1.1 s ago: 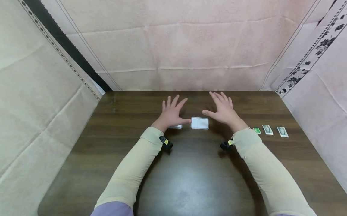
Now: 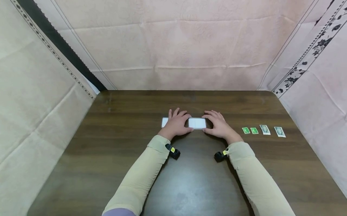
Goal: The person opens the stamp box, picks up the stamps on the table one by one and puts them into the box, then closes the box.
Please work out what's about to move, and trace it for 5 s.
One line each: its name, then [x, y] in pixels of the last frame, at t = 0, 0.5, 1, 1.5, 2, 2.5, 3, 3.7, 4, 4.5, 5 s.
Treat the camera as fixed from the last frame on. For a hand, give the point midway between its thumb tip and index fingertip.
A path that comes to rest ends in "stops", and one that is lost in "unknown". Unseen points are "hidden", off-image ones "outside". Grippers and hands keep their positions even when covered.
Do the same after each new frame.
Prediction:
clear plastic box lid: [197, 123] [198, 123] [198, 123] [198, 123] [198, 123] [199, 123] [199, 122] [203, 116] [205, 112] [203, 110] [200, 111]
right hand: [202, 123] [202, 124] [202, 124] [202, 124] [202, 124] [203, 123] [203, 123] [207, 118] [209, 114] [207, 111] [204, 111]

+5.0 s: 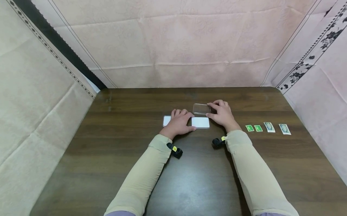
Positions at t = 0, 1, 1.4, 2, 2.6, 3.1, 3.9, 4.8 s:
left hand: [194, 122] [194, 122] [194, 122] [188, 117] [167, 117] [166, 121] stops

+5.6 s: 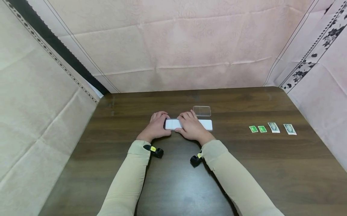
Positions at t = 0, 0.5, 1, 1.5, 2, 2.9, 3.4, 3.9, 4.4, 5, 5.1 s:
clear plastic box lid: [173, 124] [173, 124] [173, 124] [174, 123] [174, 119] [177, 109] [176, 111] stops

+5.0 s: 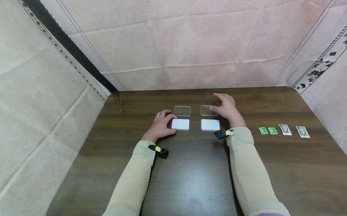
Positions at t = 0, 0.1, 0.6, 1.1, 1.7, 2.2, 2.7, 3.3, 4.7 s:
left hand: [175, 124] [175, 124] [175, 123] [182, 123] [200, 125] stops
right hand: [211, 101] [215, 101] [224, 105] [238, 110] [284, 115] [301, 127] [301, 125] [301, 127] [308, 128]

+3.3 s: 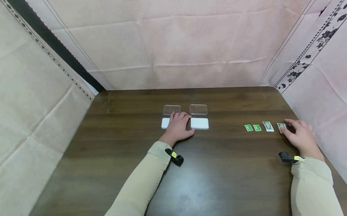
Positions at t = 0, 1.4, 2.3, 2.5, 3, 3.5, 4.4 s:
large white-bordered portrait stamp: [282, 128] [284, 128] [271, 121] [266, 120] [259, 117] [257, 117] [249, 115]
right hand: [282, 124] [288, 125] [276, 116] [271, 116] [264, 115] [261, 113] [251, 109]

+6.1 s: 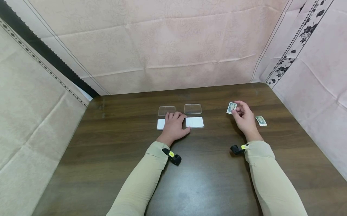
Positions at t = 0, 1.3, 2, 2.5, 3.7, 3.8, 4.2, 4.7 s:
large white-bordered portrait stamp: [232, 108] [208, 114] [198, 118] stops
right hand: [233, 106] [207, 111] [197, 117] [196, 119] [196, 119] [196, 119] [198, 117] [228, 113]

